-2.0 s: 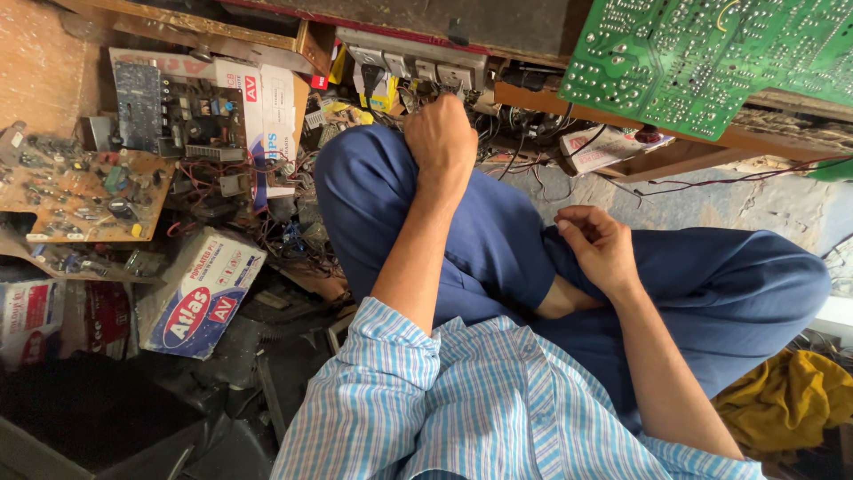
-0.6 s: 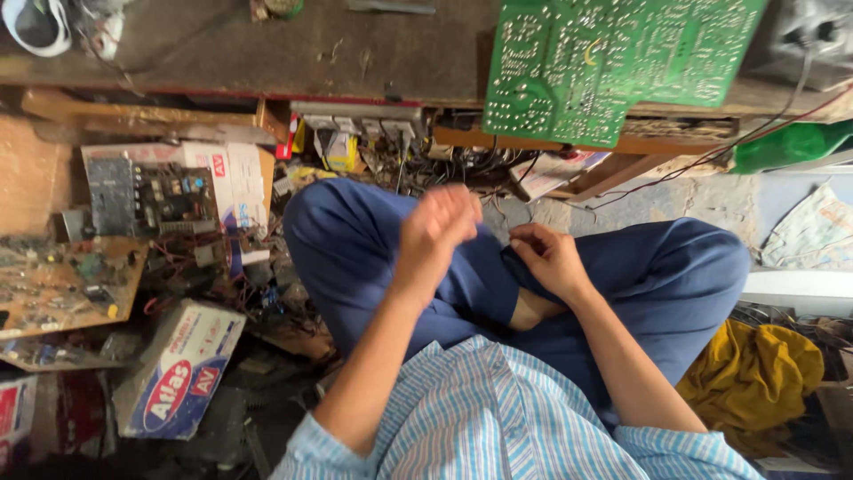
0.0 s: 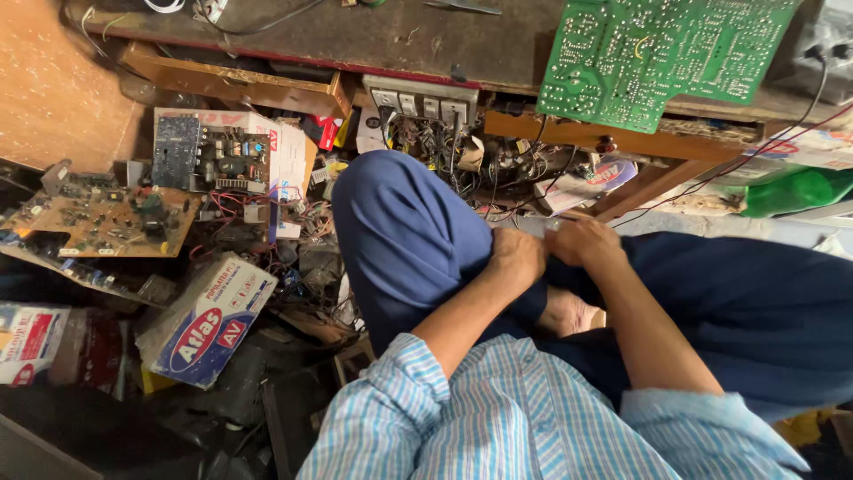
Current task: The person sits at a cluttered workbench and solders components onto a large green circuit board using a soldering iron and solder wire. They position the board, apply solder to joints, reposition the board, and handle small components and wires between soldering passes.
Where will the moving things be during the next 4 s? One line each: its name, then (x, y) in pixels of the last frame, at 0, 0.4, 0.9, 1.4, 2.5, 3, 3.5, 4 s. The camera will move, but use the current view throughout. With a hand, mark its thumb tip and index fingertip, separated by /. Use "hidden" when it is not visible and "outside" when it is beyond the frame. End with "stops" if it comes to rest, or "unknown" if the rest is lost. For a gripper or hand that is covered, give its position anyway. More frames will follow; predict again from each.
short thin wire: hidden hidden hidden hidden (668, 143) (675, 141) (683, 133) (661, 149)
left hand: (539, 253)/(535, 257) (529, 272)/(524, 276) (440, 43)/(441, 41) (436, 15)/(433, 13) (676, 111)/(675, 123) (690, 125)/(682, 134) (702, 114)/(699, 115) (668, 139)/(674, 128)
right hand: (538, 232)/(559, 240) (533, 258)/(552, 269) (518, 244)/(520, 241) (511, 242)/(514, 235) (701, 140)/(694, 138) (679, 148)/(680, 136) (678, 147)/(670, 140) (651, 160)/(641, 159)

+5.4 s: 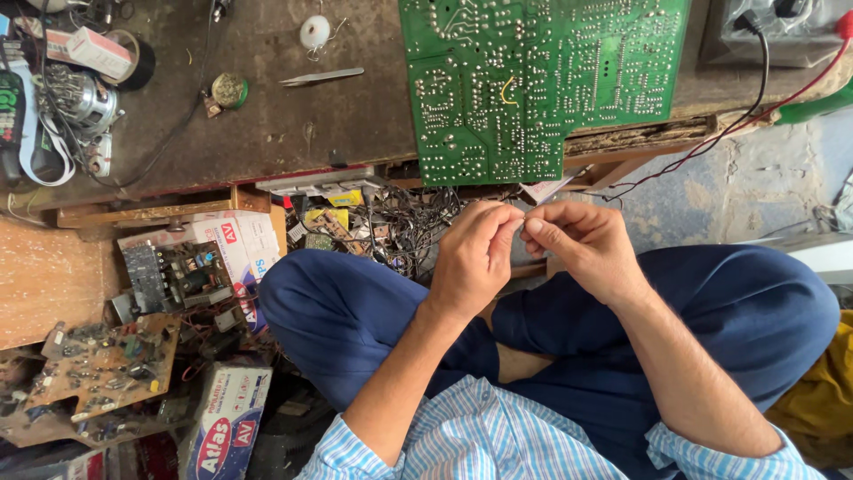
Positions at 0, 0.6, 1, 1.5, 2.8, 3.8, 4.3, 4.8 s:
metal tweezers: (323, 76) (323, 76) (323, 76) (323, 76) (566, 216) (557, 243) (552, 240) (550, 248)
short thin wire: (525, 217) (525, 228) (524, 216) (451, 210) (503, 210) (544, 242) (542, 245) (541, 252)
left hand: (514, 219)/(514, 212) (513, 236)/(516, 229) (511, 210)/(514, 208) (432, 218)/(433, 217) (486, 228)/(495, 229) (531, 244)/(538, 249) (533, 252)/(539, 256) (532, 255)/(538, 258)
right hand: (536, 224)/(527, 224) (539, 245)/(546, 233) (543, 224)/(540, 223) (509, 223)/(512, 216) (558, 235)/(566, 197) (554, 244)/(563, 236) (543, 250)/(554, 240) (546, 251)/(555, 247)

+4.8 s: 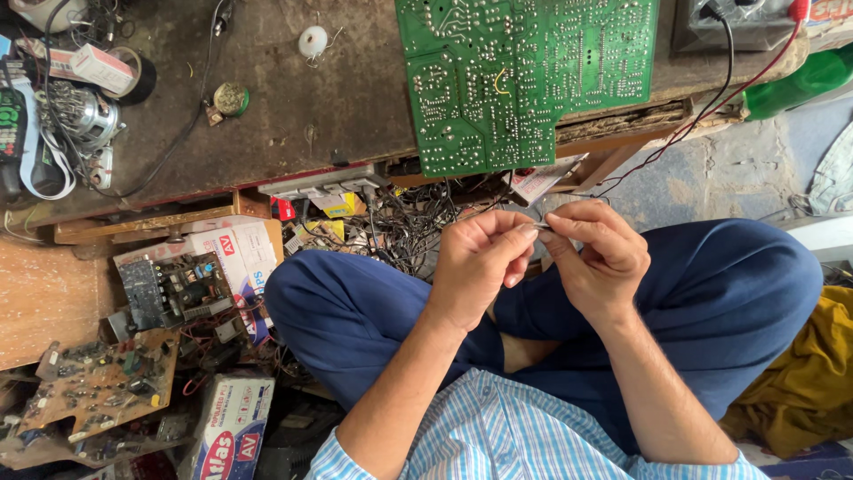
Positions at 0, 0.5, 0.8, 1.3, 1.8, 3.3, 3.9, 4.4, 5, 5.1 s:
metal tweezers: (546, 225) (554, 221) (550, 210) (425, 141) (308, 76) stops
short thin wire: (538, 227) (547, 221) (515, 208) (365, 277) (483, 207) (574, 147) (576, 151) (502, 91) (486, 69) (486, 68)
left hand: (530, 229)/(536, 232) (535, 219)/(542, 226) (502, 215)/(503, 215) (362, 282)/(367, 278) (464, 208)/(461, 199) (547, 154)/(556, 132) (549, 157)/(559, 138) (420, 60)/(421, 40) (410, 51)/(406, 37) (410, 52)/(406, 37)
right hand: (544, 227)/(552, 221) (555, 221)/(567, 207) (558, 219)/(539, 202) (337, 133)/(323, 124) (503, 217)/(498, 209) (601, 155)/(584, 155) (598, 156)/(584, 160) (573, 137)/(575, 139) (544, 103)/(553, 104) (545, 101)/(553, 104)

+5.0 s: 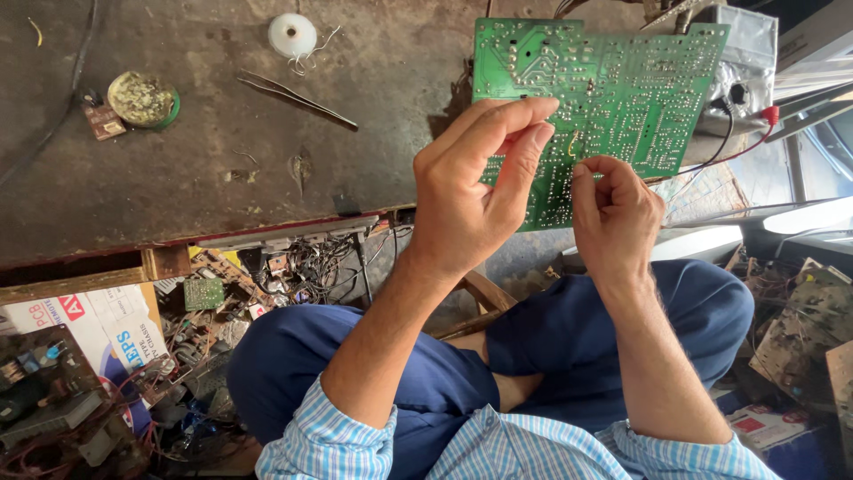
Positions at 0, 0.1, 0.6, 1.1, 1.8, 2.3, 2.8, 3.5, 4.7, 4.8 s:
short thin wire: (566, 139) (566, 137) (570, 136) (567, 122) hidden hidden hidden (625, 215) (600, 220) (601, 222)
left hand: (544, 125)/(547, 111) (542, 126)/(547, 111) (542, 126)/(546, 107) (540, 103)/(548, 81) (683, 237)/(682, 220) (656, 208)/(636, 209) (600, 192)/(628, 126) (612, 227)/(637, 207) (589, 221)/(603, 204) (587, 223)/(609, 209)
right hand: (580, 167)/(586, 169) (582, 165)/(586, 168) (581, 162)/(587, 166) (578, 149)/(586, 146) (349, 106)/(353, 99) (322, 122)/(317, 109) (328, 144)/(311, 134) (618, 218)/(605, 223) (608, 222)/(583, 229) (609, 223)/(582, 230)

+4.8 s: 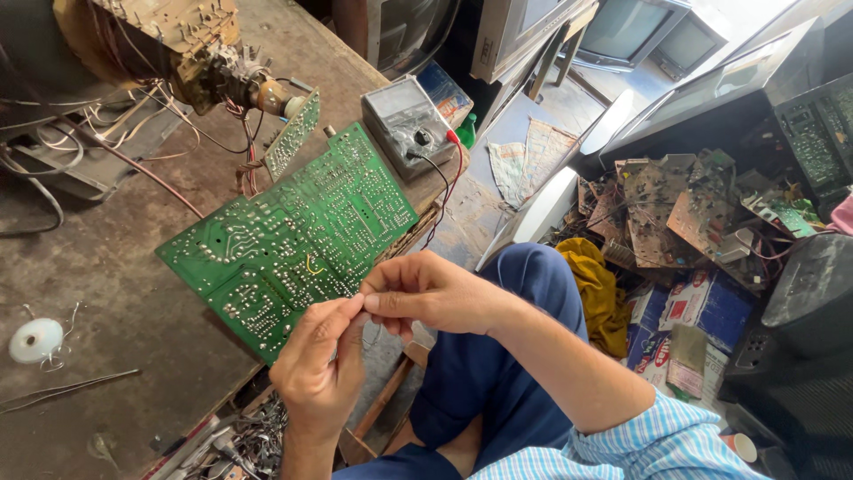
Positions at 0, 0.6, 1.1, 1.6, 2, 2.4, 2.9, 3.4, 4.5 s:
short thin wire: (365, 303) (382, 290) (363, 275) (301, 262) (294, 265) (294, 264) (293, 262) (299, 243) hidden
left hand: (358, 310)/(355, 295) (373, 303)/(365, 289) (337, 290)/(317, 273) (224, 293)/(200, 287) (219, 295)/(195, 289) (222, 293)/(198, 287) (219, 296)/(198, 291) (214, 277)/(197, 268) (317, 400)/(296, 395)
right hand: (369, 301)/(364, 314) (396, 290)/(390, 296) (397, 269)/(396, 277) (368, 246)/(373, 244) (359, 250)/(364, 247) (359, 251)/(365, 250) (357, 251)/(365, 249) (355, 234)/(365, 226) (223, 293)/(241, 290)

